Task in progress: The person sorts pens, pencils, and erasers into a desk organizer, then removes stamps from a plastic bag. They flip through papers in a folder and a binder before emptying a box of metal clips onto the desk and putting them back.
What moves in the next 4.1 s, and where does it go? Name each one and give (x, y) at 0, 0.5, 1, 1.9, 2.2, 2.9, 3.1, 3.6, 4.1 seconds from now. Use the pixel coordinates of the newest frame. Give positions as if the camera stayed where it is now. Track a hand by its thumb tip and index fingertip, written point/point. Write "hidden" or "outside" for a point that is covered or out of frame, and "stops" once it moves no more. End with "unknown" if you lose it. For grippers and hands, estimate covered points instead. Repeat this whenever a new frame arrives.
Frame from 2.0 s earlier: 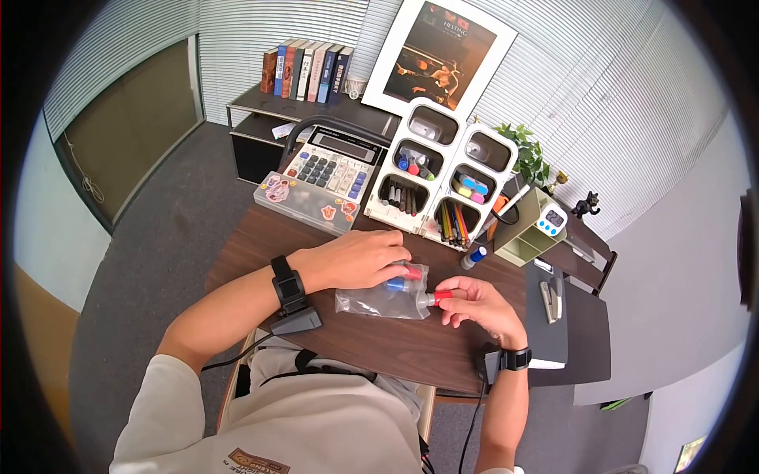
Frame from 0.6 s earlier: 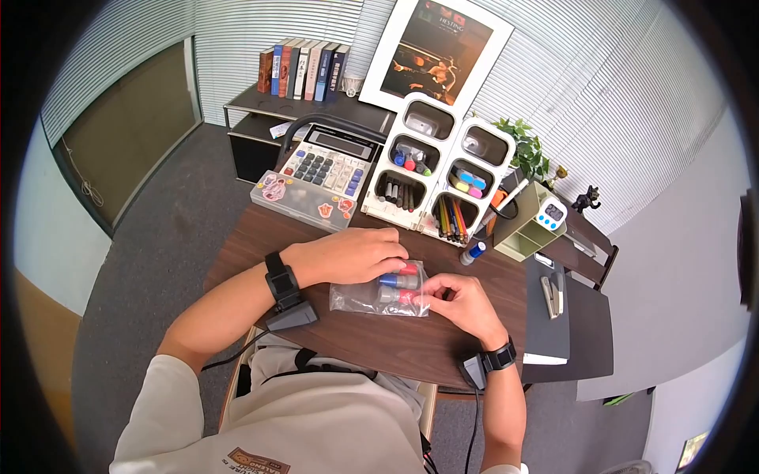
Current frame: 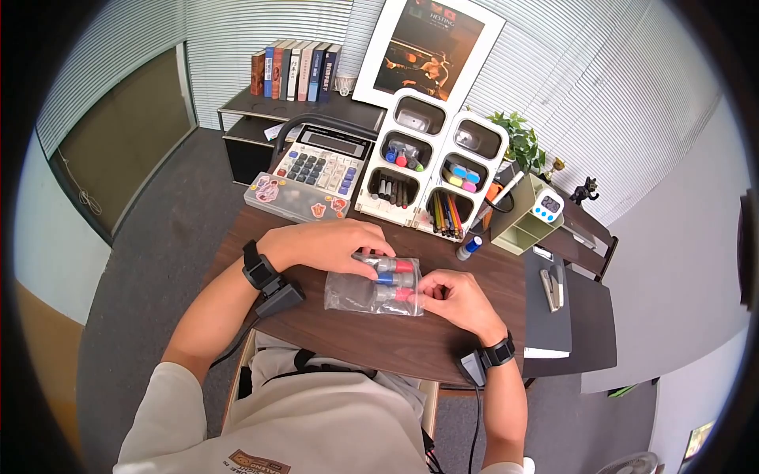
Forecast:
left hand: (375, 279)/(391, 258) (375, 300)/(402, 254) (377, 305)/(401, 260) (371, 310)/(405, 259) (370, 313)/(409, 262) (371, 316)/(416, 257) (371, 315)/(414, 258) (380, 306)/(409, 255) (396, 262)/(401, 241)
right hand: (412, 300)/(419, 294) (413, 297)/(422, 293) (407, 299)/(426, 298) (406, 297)/(426, 298) (406, 295)/(426, 296) (406, 294)/(426, 297) (409, 293)/(425, 295) (450, 271)/(455, 277) (462, 259)/(471, 248)

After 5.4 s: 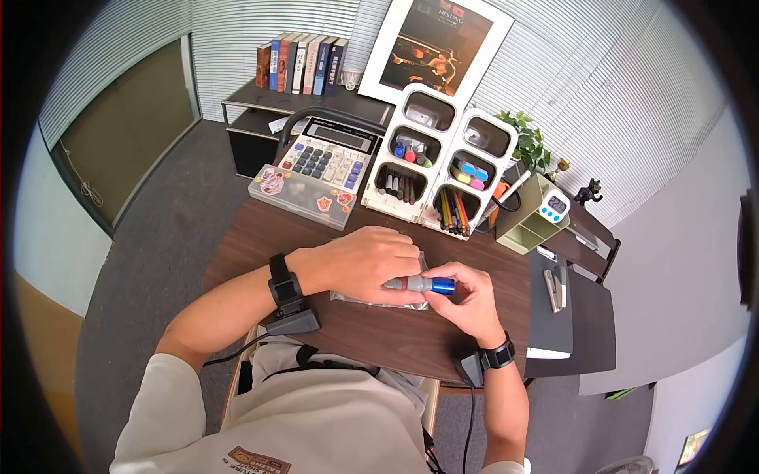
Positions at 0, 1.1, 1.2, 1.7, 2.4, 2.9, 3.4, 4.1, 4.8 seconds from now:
blue and grey stamp: (432, 286) (502, 263) (510, 261) (513, 258) (498, 266) (481, 277) (449, 270) (433, 280) (429, 278)
small translucent grey stamp cap: (414, 283) (396, 249) (399, 252) (398, 252) (398, 254) (398, 254) (407, 266) (413, 280) (411, 277)
left hand: (413, 301)/(400, 278) (405, 268)/(383, 246) (404, 269)/(386, 248) (401, 271)/(387, 250) (402, 272)/(386, 252) (403, 273)/(384, 251) (411, 289)/(397, 260) (407, 306)/(395, 271) (409, 303)/(396, 269)
right hand: (423, 295)/(425, 277) (520, 256)/(491, 266) (529, 252)/(500, 269) (527, 253)/(501, 248) (514, 255)/(486, 274) (496, 269)/(459, 267) (461, 267)/(441, 257) (430, 291)/(425, 271) (430, 294)/(424, 270)

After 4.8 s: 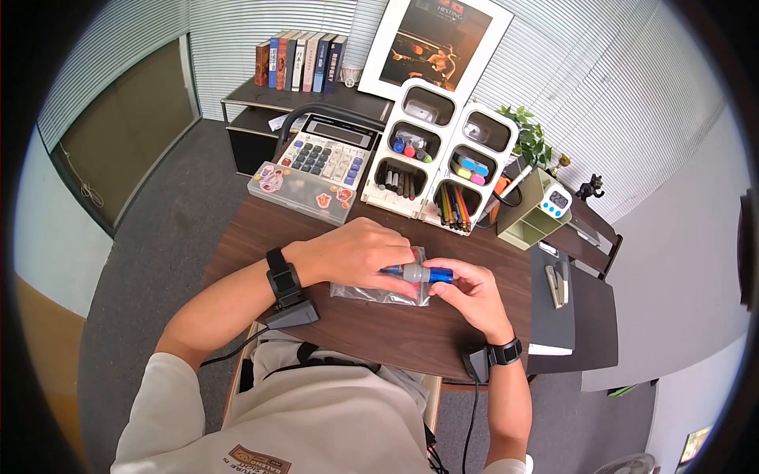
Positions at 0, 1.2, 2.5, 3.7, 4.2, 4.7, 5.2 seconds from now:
blue and grey stamp: (429, 274) (427, 268) (453, 271) (419, 299) (409, 299) (393, 298) (397, 292)
small translucent grey stamp cap: (412, 273) (412, 265) (465, 283) (431, 297) (416, 299) (405, 300) (410, 290)
left hand: (409, 299)/(396, 265) (410, 289)/(405, 259) (404, 279)/(409, 256) (391, 307)/(411, 254) (391, 313)/(419, 246) (407, 295)/(415, 244) (408, 270)/(401, 230)
right hand: (430, 290)/(424, 265) (429, 281)/(421, 260) (457, 271)/(436, 259) (433, 305)/(424, 293) (426, 298)/(423, 295) (417, 300)/(414, 301) (417, 300)/(420, 290)

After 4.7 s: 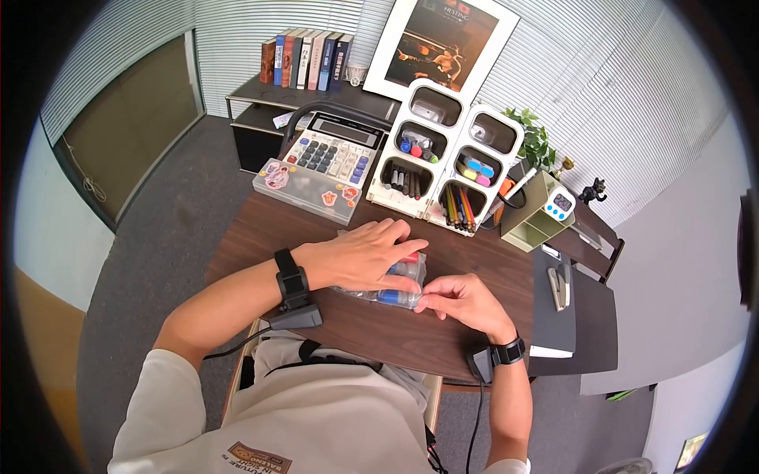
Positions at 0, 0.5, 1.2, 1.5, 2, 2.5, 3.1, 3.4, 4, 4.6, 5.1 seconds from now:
clear plastic zip bag: (382, 283) (381, 283) (379, 297) (389, 302) (395, 302) (402, 298) (405, 297) (404, 293) (403, 301) (403, 305) (399, 307)
red and grey stamp: (402, 280) (400, 279) (400, 282) (410, 286) (414, 285) (419, 282) (423, 280) (421, 276) (419, 290) (421, 297) (416, 303)
blue and grey stamp: (397, 297) (401, 292) (415, 288) (425, 290) (427, 288) (433, 286) (435, 287) (435, 283) (432, 293) (432, 300) (429, 302)
red and grey stamp: (407, 257) (403, 250) (376, 266) (383, 275) (387, 274) (391, 270) (392, 270) (393, 266) (390, 280) stops
blue and grey stamp: (402, 270) (396, 272) (389, 273) (397, 280) (401, 280) (405, 278) (407, 279) (407, 275) (403, 288) (404, 295) (401, 298)
small translucent grey stamp cap: (409, 300) (414, 289) (421, 278) (429, 281) (431, 278) hidden hidden hidden hidden (435, 291) (432, 293)
left hand: (411, 294)/(420, 243) (413, 269)/(406, 230) (397, 250)/(391, 244) (406, 255)/(397, 255) (412, 254)/(399, 257) (416, 248)/(403, 248) (416, 249)/(405, 246) (416, 244)/(406, 243) (407, 267)/(412, 264) (405, 265)/(399, 265) (409, 257)/(396, 266)
right hand: (421, 300)/(418, 301) (421, 299)/(424, 289) (438, 277)/(433, 276) (439, 272)/(435, 272) (441, 269)/(440, 274) (446, 261)/(435, 267) (452, 257)/(438, 262) (447, 263)/(445, 259) (445, 270)/(442, 270) (440, 271)/(444, 281) (435, 282)/(435, 283)

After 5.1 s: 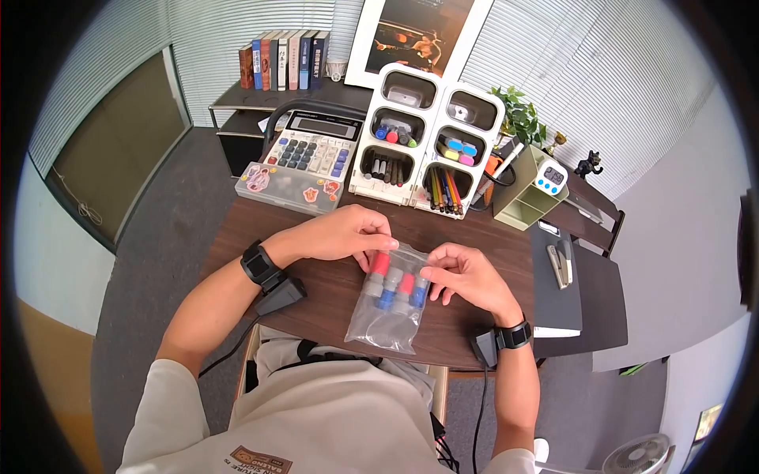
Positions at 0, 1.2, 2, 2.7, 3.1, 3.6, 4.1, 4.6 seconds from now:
clear plastic zip bag: (390, 299) (396, 300) (399, 282) (406, 271) (408, 265) (412, 268) (407, 263) (412, 250)
red and grey stamp: (404, 293) (407, 297) (405, 292) (415, 290) (410, 286) (414, 288) (406, 286) (408, 273)
blue and grey stamp: (420, 290) (423, 291) (425, 284) (432, 280) (429, 278) (433, 282) (425, 279) (422, 263)
blue and grey stamp: (390, 289) (392, 294) (390, 290) (397, 290) (394, 284) (399, 282) (391, 282) (393, 268)
small translucent grey stamp cap: (422, 281) (425, 282) (430, 273) (435, 269) (434, 269) (436, 270) (431, 268) (431, 261)
left hand: (394, 246)/(383, 256) (389, 265)/(374, 263) (397, 242)/(392, 236) (405, 244)/(399, 267) (406, 239)/(410, 247) (413, 249)/(409, 258) (412, 251)/(417, 248) (410, 264)/(409, 249)
right hand: (425, 269)/(425, 271) (427, 265)/(428, 265) (432, 255)/(424, 258) (442, 245)/(437, 241) (435, 253)/(432, 248) (440, 249)/(436, 244) (433, 258)/(430, 252) (435, 251)/(436, 240)

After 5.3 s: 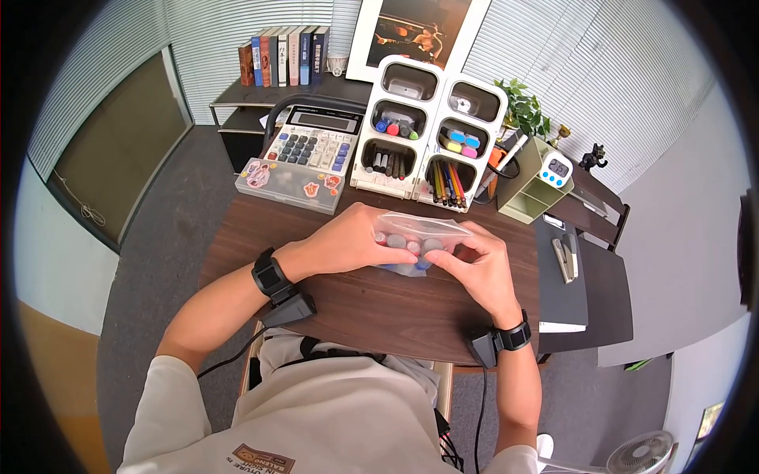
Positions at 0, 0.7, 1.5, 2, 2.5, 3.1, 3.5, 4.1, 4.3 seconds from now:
clear plastic zip bag: (415, 243) (416, 249) (412, 254) (399, 211) (415, 244) (421, 232) (415, 245) stops
red and grey stamp: (412, 250) (411, 261) (410, 271) (411, 234) (409, 257) (423, 251) (412, 264) stops
blue and grey stamp: (428, 255) (426, 263) (424, 272) (430, 229) (424, 263) (439, 255) (426, 270) stops
red and grey stamp: (381, 239) hidden hidden (374, 239) (382, 245) (391, 251) (380, 259) hidden hidden
blue and grey stamp: (396, 244) (394, 257) (392, 271) (393, 238) (391, 256) (406, 252) (395, 263) hidden hidden
small translucent grey stamp cap: (433, 245) hidden hidden (427, 214) hidden hidden hidden hidden hidden
left hand: (411, 261)/(419, 232) (400, 245)/(407, 236) (409, 271)/(414, 252) (403, 213)/(413, 207) (409, 235)/(416, 233) (406, 237)/(411, 229) (404, 242)/(411, 234) (403, 251)/(411, 238) (405, 249)/(407, 239)
right hand: (429, 257)/(436, 244) (441, 250)/(440, 236) (435, 245)/(436, 230) (422, 261)/(422, 264) (434, 253)/(433, 238) (450, 236)/(448, 232) (431, 250)/(429, 241) (426, 256)/(423, 245) (428, 253)/(423, 243)

